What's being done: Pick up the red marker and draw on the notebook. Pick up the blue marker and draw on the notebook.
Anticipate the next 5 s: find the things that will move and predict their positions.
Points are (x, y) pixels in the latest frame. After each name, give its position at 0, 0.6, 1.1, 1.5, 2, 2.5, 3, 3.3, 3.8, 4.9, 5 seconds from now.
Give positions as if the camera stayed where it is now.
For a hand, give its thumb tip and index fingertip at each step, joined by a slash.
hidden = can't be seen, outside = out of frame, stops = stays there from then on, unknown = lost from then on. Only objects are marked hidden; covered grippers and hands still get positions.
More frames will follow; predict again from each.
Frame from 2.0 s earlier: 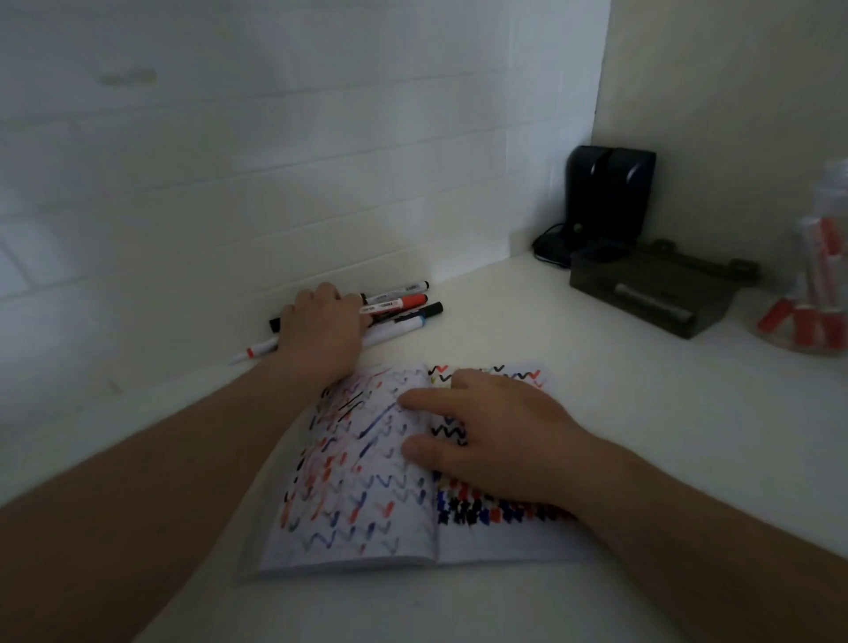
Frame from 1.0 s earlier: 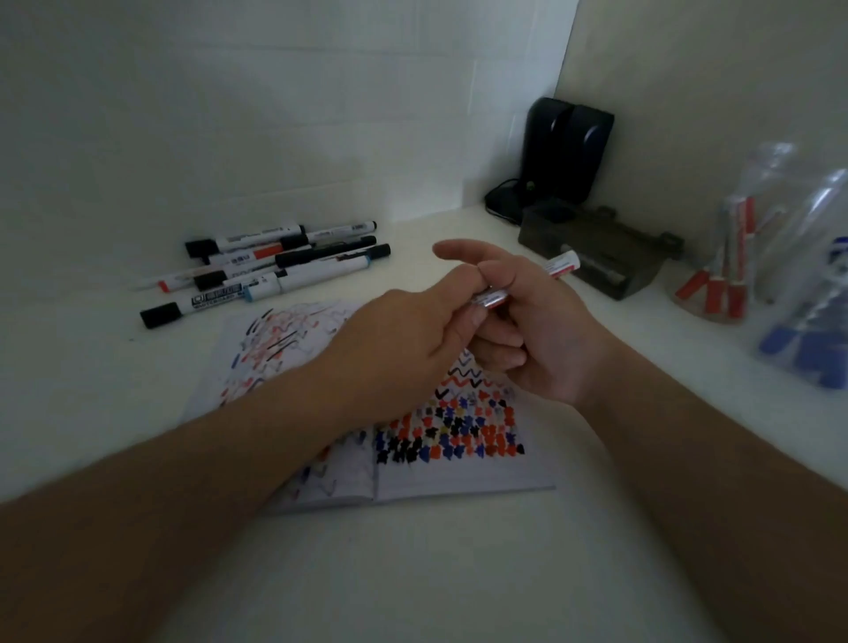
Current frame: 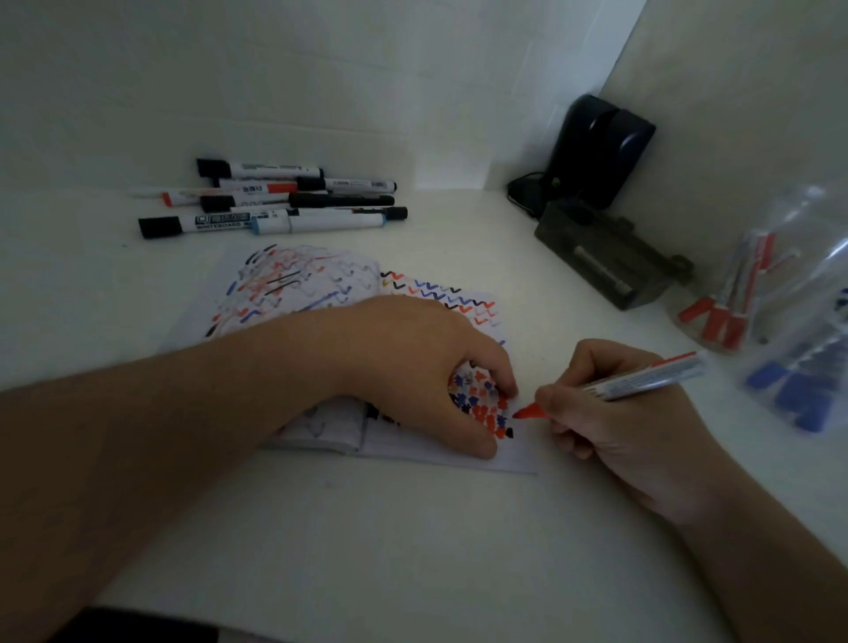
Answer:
red whiteboard marker: (612, 387) (607, 393) (616, 389) (623, 351) (559, 358) (550, 368) (584, 333) outside hidden hidden hidden
white marker with light blue ends: (318, 221) (318, 221) (318, 221) (318, 221) (318, 221) (318, 221) (318, 221) (318, 221) (318, 221) (485, 277) (483, 279)
left hand: (508, 447)/(526, 384) (508, 450)/(524, 385) (489, 415)/(514, 356) (473, 358)/(485, 342) (487, 366)/(497, 360) (467, 386)/(465, 373) (521, 343)/(514, 351) (813, 259)/(787, 162) (619, 270)/(640, 268) (440, 274)/(474, 256) (438, 275)/(469, 254)
right hand: (531, 393)/(566, 407) (527, 400)/(562, 410) (533, 399)/(571, 409) (654, 348)/(580, 340) (575, 353)/(559, 362) (579, 367)/(539, 360) (629, 323)/(625, 323) outside (760, 180)/(773, 147) (476, 236)/(446, 222) (478, 245)/(447, 226)

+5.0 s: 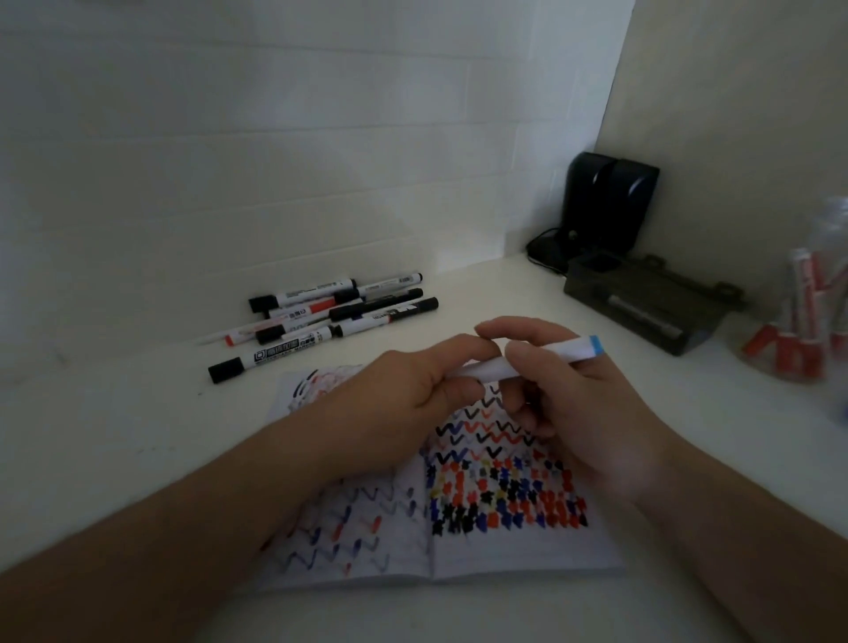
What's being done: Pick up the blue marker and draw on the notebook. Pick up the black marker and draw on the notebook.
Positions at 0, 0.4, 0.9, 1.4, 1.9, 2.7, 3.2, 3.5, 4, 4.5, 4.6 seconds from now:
white marker with light blue ends: (523, 363) (682, 394) (693, 453) (691, 458) (707, 458) (623, 455) (605, 455) (657, 478) hidden outside outside
left hand: (480, 377)/(505, 351) (524, 507)/(523, 445) (562, 536)/(560, 435) (561, 536)/(558, 434) (513, 462)/(557, 410) (529, 445)/(558, 416) (505, 446)/(548, 426) (557, 459)/(571, 454) outside outside outside
right hand: (512, 342)/(479, 332) (614, 403)/(662, 408) (603, 461)/(635, 475) (604, 462)/(643, 476) (608, 464)/(651, 470) (633, 431)/(620, 440) (618, 432)/(588, 431) (614, 439)/(599, 440) unknown

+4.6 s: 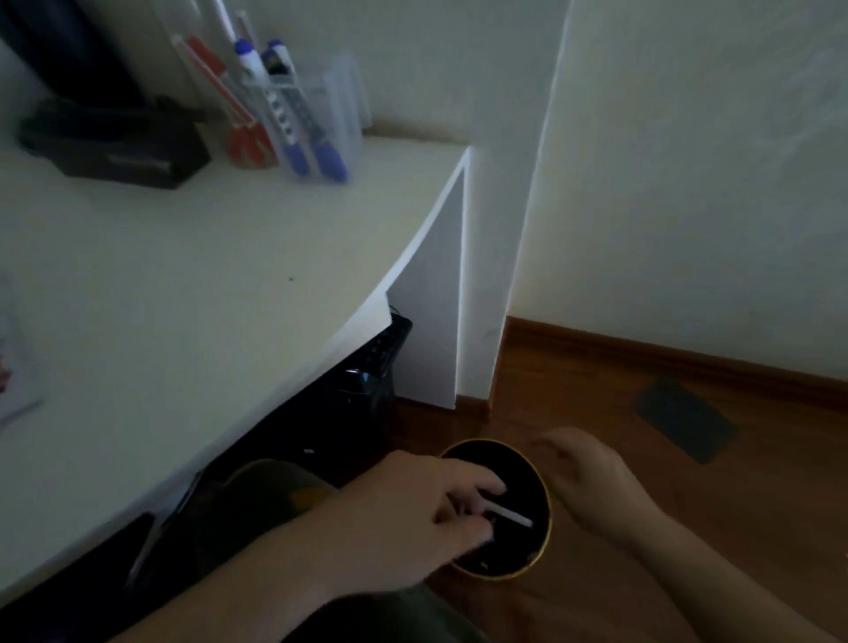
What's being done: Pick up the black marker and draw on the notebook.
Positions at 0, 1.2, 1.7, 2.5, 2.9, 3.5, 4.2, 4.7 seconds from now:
left hand: (497, 525)/(516, 480) outside outside outside outside outside outside outside
right hand: (540, 464)/(526, 437) outside outside outside outside outside outside outside

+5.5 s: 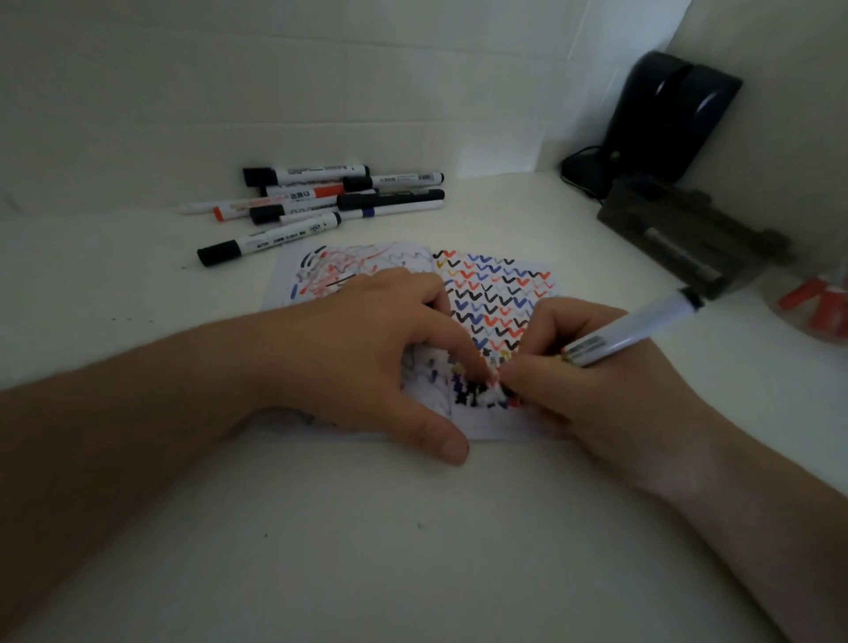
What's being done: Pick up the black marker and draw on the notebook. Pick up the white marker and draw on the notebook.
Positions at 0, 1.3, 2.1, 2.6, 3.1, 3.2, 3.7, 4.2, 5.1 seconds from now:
white marker with black cap and colorful label: (596, 346) (529, 301) outside outside hidden hidden hidden hidden hidden
white whiteboard marker with black cap: (270, 239) (270, 239) (270, 239) (270, 239) (270, 239) (270, 239) (276, 229) (570, 218) (583, 346)
left hand: (478, 449)/(504, 365) (428, 273)/(453, 288) outside outside (634, 265)/(684, 246) (491, 185)/(571, 134) (278, 244)/(276, 223) (517, 244)/(559, 200) (491, 372)/(486, 352)
right hand: (494, 371)/(532, 375) (561, 293)/(510, 290) outside outside outside (715, 348)/(697, 284) (394, 312)/(384, 291) (543, 136)/(474, 153) (485, 373)/(515, 387)

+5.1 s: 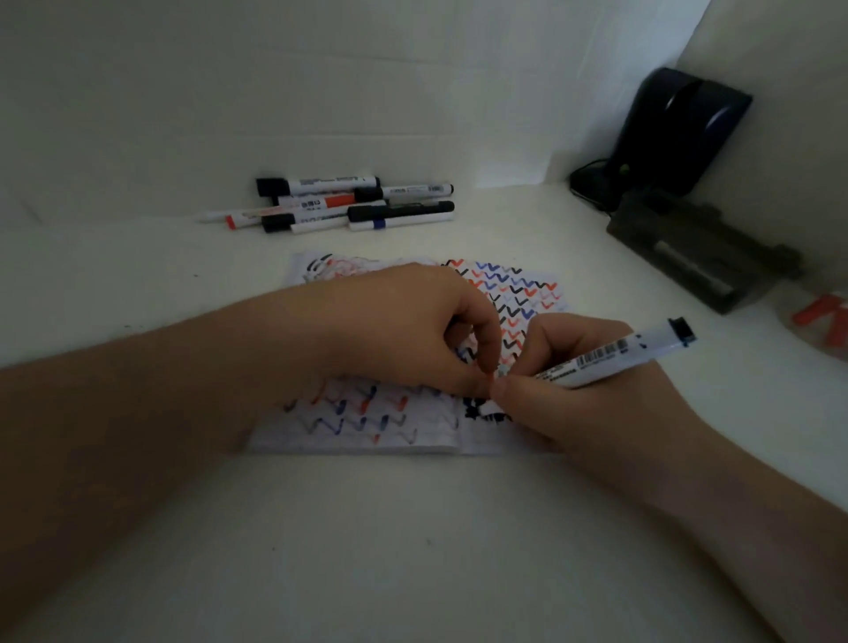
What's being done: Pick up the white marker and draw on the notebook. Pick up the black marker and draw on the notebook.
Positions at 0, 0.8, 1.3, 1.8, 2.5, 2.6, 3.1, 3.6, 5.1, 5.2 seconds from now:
white whiteboard marker with black cap: (596, 362) (587, 370) (592, 366) (603, 307) (564, 322) (553, 331) (563, 319) hidden (680, 268) (680, 268)
all-black marker: (400, 211) (400, 211) (400, 211) (400, 211) (400, 211) (400, 211) (400, 211) (400, 211) (616, 292) (613, 294)
left hand: (500, 386)/(496, 365) (494, 389)/(488, 369) (496, 374)/(494, 354) (471, 322)/(495, 302) (466, 350)/(508, 314) (460, 360)/(501, 323) (528, 308)/(544, 287) (536, 311)/(535, 313) (567, 300)/(596, 290) (567, 301)/(595, 299)
right hand: (495, 387)/(526, 402) (494, 391)/(521, 404) (489, 395)/(527, 402) (638, 294)/(581, 291) (594, 301)/(566, 308) (585, 309)/(557, 316) (584, 330)/(579, 321) (740, 251)/(700, 236) (613, 227)/(544, 223) (611, 224)/(541, 229)

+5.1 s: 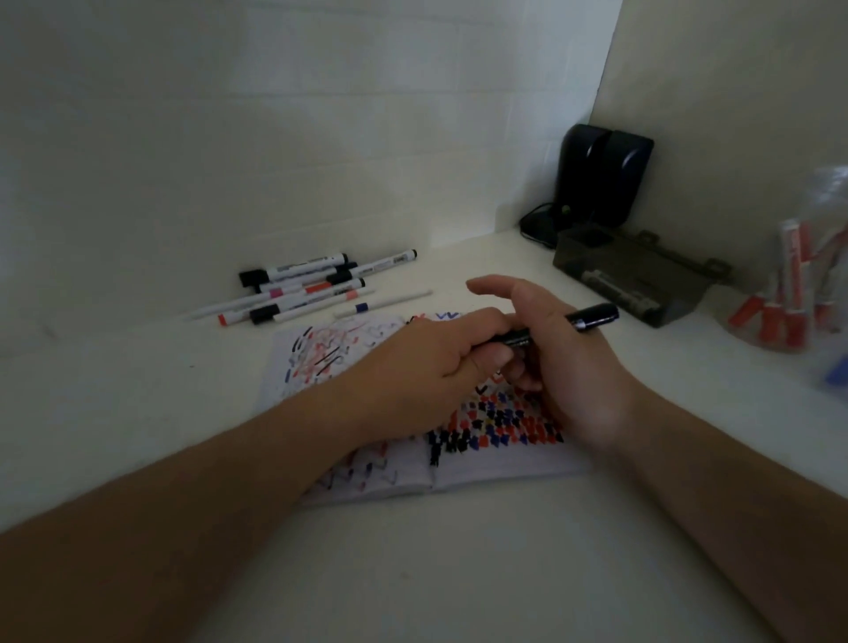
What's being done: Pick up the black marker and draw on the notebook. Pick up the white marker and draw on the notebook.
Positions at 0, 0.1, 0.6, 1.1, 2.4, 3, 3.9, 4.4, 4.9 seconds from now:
all-black marker: (546, 329) (545, 330) (622, 299) (531, 399) (529, 403) (572, 332) (509, 326) (501, 332) (648, 252)
left hand: (501, 343)/(526, 330) (501, 344)/(527, 338) (456, 398)/(459, 363) (463, 431)/(479, 377) (465, 442)/(485, 380) (446, 354)/(451, 335) (469, 328)/(488, 323) (478, 300)/(467, 319) (508, 381)/(525, 324)
right hand: (519, 282)/(470, 284) (520, 278)/(470, 288) (567, 271)/(567, 299) (461, 435)/(486, 435) (478, 428)/(497, 429) (525, 340)/(549, 337) (525, 322)/(520, 323) (509, 344)/(508, 341) (667, 264)/(655, 251)

